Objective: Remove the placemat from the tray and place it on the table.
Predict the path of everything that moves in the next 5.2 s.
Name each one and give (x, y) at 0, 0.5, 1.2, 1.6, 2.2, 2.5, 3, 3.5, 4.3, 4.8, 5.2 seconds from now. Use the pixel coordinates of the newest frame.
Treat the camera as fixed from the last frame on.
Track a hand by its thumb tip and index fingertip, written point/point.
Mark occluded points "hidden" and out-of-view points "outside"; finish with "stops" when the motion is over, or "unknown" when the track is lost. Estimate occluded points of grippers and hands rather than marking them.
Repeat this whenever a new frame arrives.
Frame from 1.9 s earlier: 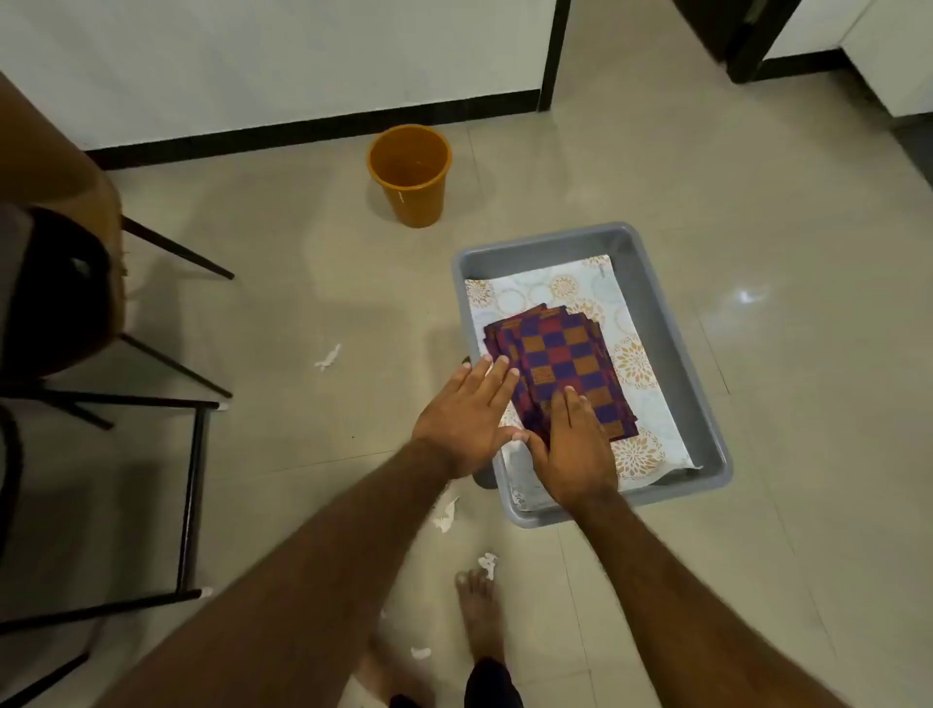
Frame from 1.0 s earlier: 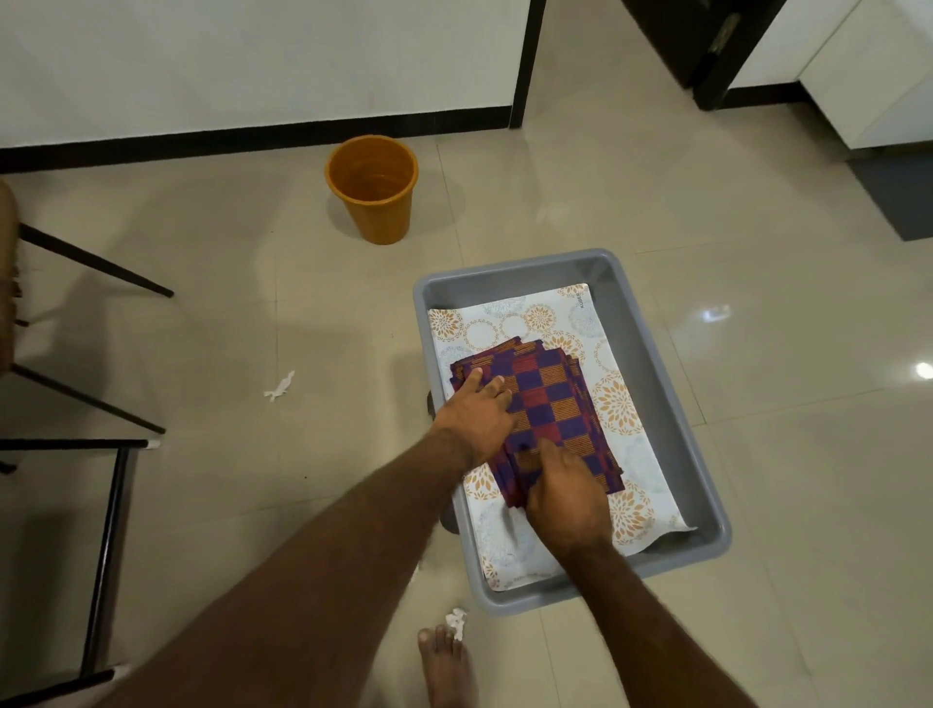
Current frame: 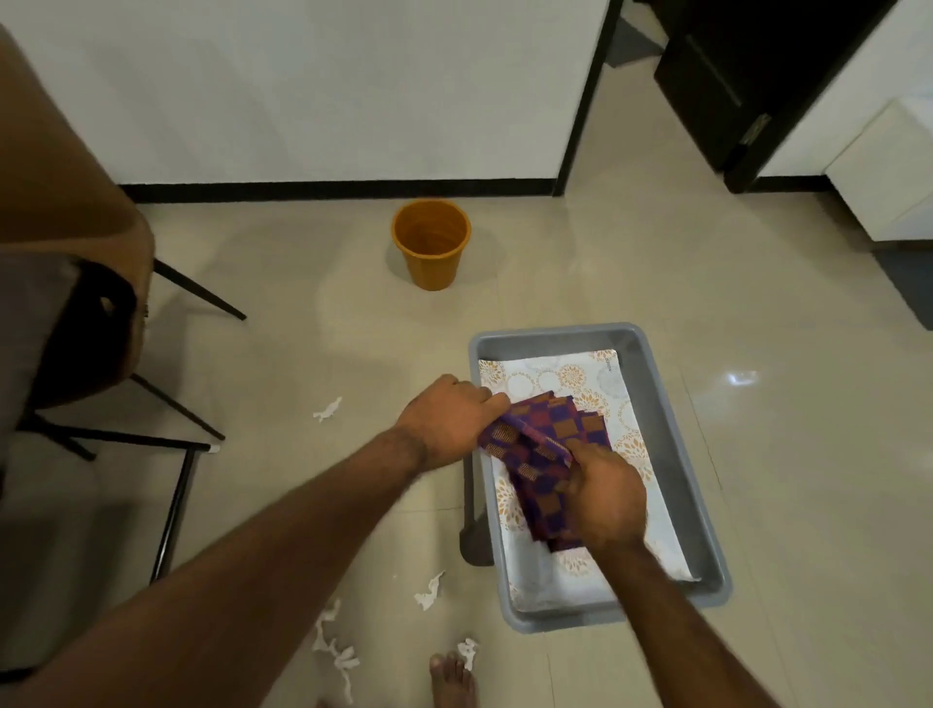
purple and orange checkered placemat: (534, 454) (138, 362) outside outside outside outside outside outside outside outside outside
left hand: (478, 424)/(485, 406) (63, 390)/(38, 371) outside outside outside outside outside outside outside outside outside
right hand: (566, 467)/(558, 454) (244, 325)/(226, 327) outside outside outside outside outside outside outside outside outside

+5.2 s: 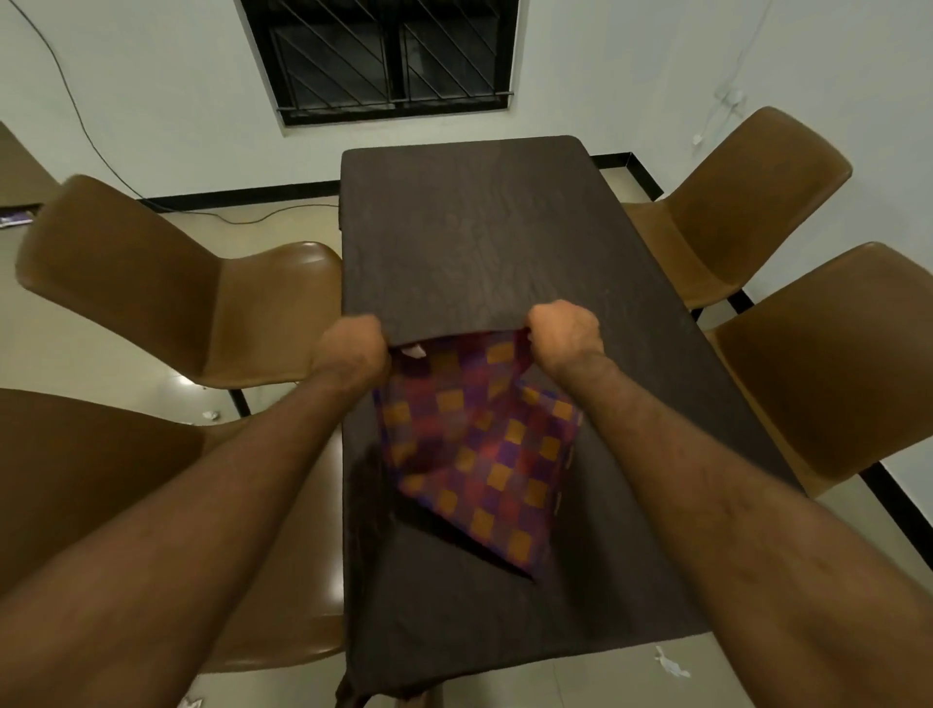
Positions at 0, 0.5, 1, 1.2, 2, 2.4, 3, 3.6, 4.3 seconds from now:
purple and orange checkered placemat: (475, 435) (440, 195) (449, 389) (460, 417) (472, 454) (470, 455) (466, 438) (478, 446) (471, 452)
left hand: (379, 347)/(375, 347) (328, 106)/(332, 108) (394, 501)/(403, 488) (406, 545)/(415, 536) (412, 611)/(413, 592) (413, 612)/(415, 597) (417, 516)/(418, 514) (397, 420)/(396, 431) (389, 353)/(385, 353)
right hand: (540, 325)/(537, 329) (563, 99)/(540, 78) (552, 474)/(530, 456) (554, 515)/(533, 514) (570, 566)/(571, 578) (573, 578)/(567, 566) (581, 487)/(567, 470) (566, 466)/(557, 458) (525, 361)/(536, 338)

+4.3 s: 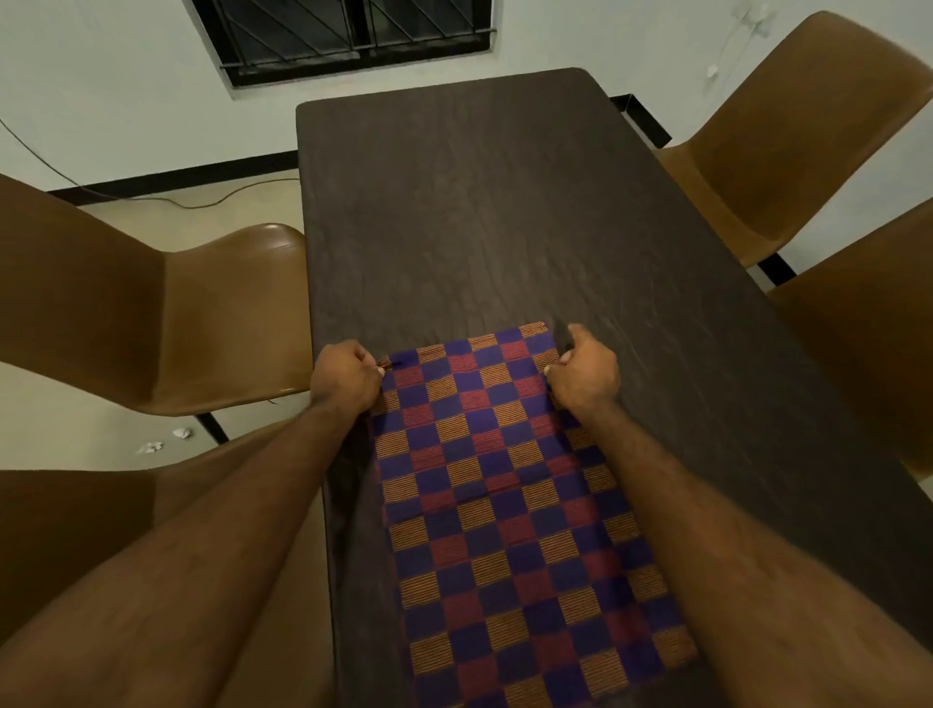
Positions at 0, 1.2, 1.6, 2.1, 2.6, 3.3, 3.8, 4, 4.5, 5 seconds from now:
purple and orange checkered placemat: (496, 491) (490, 436) (468, 441) stops
purple and orange checkered placemat: hidden hidden hidden outside outside outside hidden hidden outside (894, 576)
left hand: (376, 366)/(371, 367) (450, 330)/(427, 278) (708, 463)/(680, 375) outside outside outside outside outside outside (783, 580)/(764, 526)
right hand: (555, 364)/(567, 331) (555, 395)/(564, 342) (779, 525)/(816, 462) outside outside outside outside outside outside (847, 570)/(862, 488)

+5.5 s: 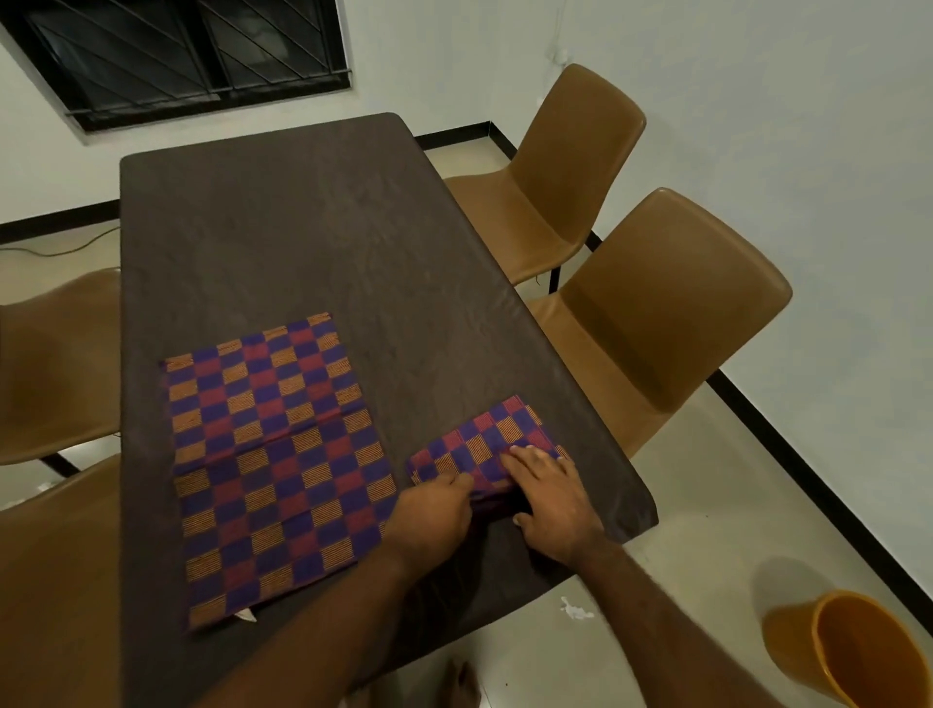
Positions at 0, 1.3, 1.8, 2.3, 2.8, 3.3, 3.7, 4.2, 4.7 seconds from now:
purple and orange checkered placemat: (484, 451) (462, 431) (493, 419) (485, 424) (486, 424) (487, 419) (493, 413) (430, 249) (425, 222)
left hand: (471, 490)/(471, 492) (384, 384)/(377, 384) (429, 479)/(414, 473) (444, 497)/(431, 503) (478, 524)/(455, 483) (466, 491)/(458, 476) (398, 372)/(410, 371) (315, 138)/(314, 132) (354, 255)/(355, 246)
right hand: (514, 513)/(506, 447) (541, 440)/(564, 404) (557, 349)/(539, 330) (523, 349)/(502, 320) (508, 433)/(501, 394) (540, 460)/(521, 436) (541, 335)/(531, 338) (488, 93)/(478, 81) (514, 211)/(506, 194)

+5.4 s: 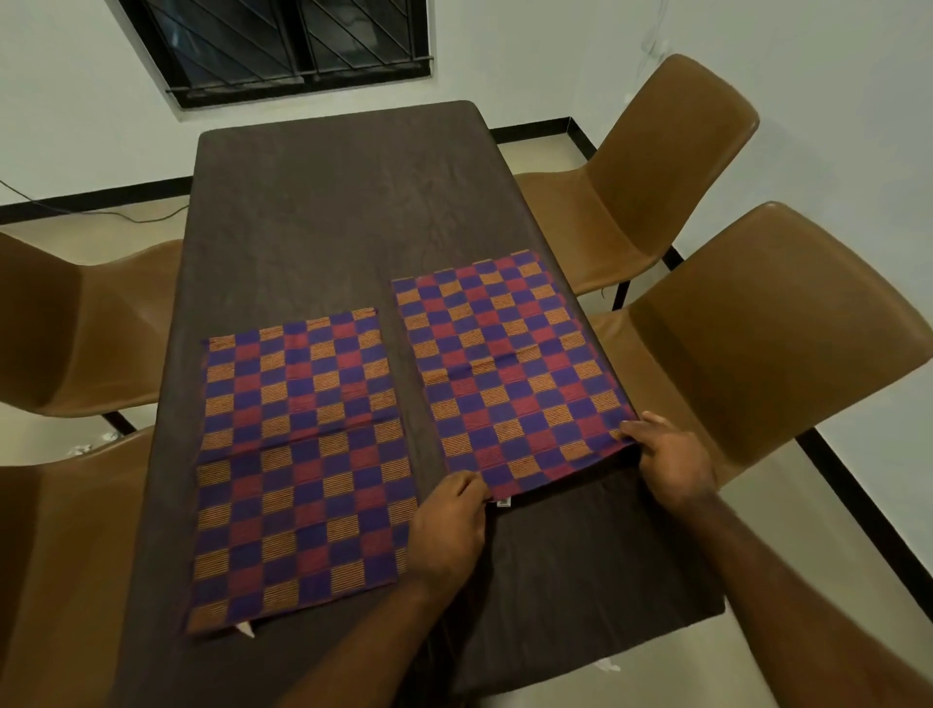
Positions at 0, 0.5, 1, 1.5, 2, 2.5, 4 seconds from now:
purple and orange checkered placemat: (503, 365) (510, 375) (516, 385) (531, 383) stops
left hand: (484, 501)/(492, 492) (483, 526)/(489, 516) (486, 556)/(489, 544) (313, 553)/(308, 544) (218, 590)/(198, 620) (204, 609)/(181, 635) outside
right hand: (640, 451)/(619, 428) (639, 481)/(623, 459) (648, 504)/(630, 479) (521, 524)/(510, 488) (400, 535)/(410, 503) (401, 543)/(407, 515) outside

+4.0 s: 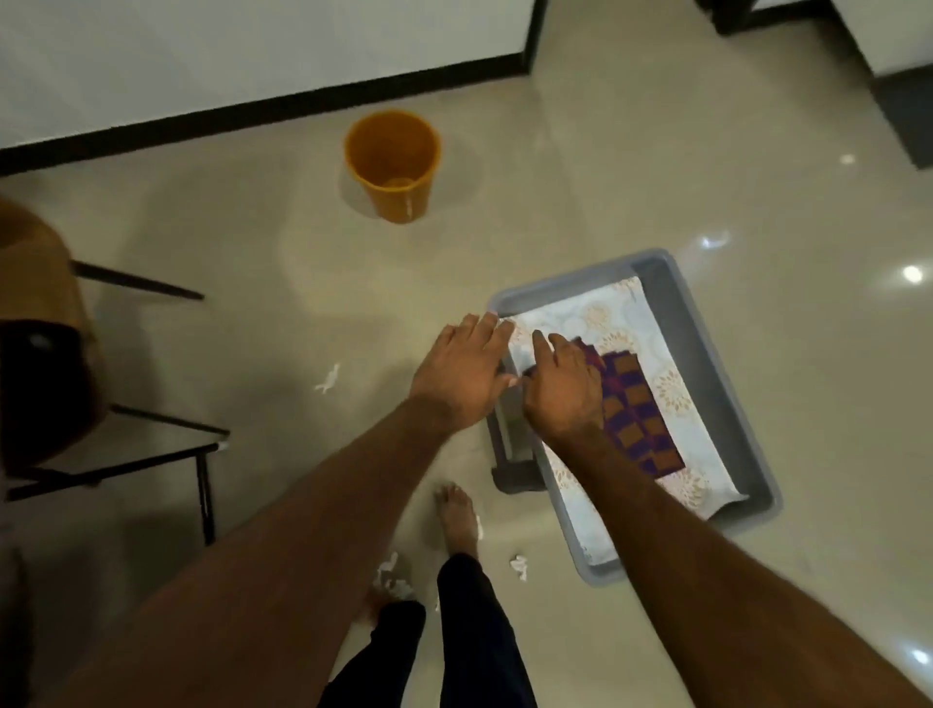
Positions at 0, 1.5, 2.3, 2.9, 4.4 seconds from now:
purple and orange checkered placemat: (624, 413) (450, 229) outside outside outside
left hand: (518, 376)/(512, 323) (435, 230)/(424, 202) outside outside outside
right hand: (528, 381)/(544, 343) (529, 267)/(501, 207) outside outside outside

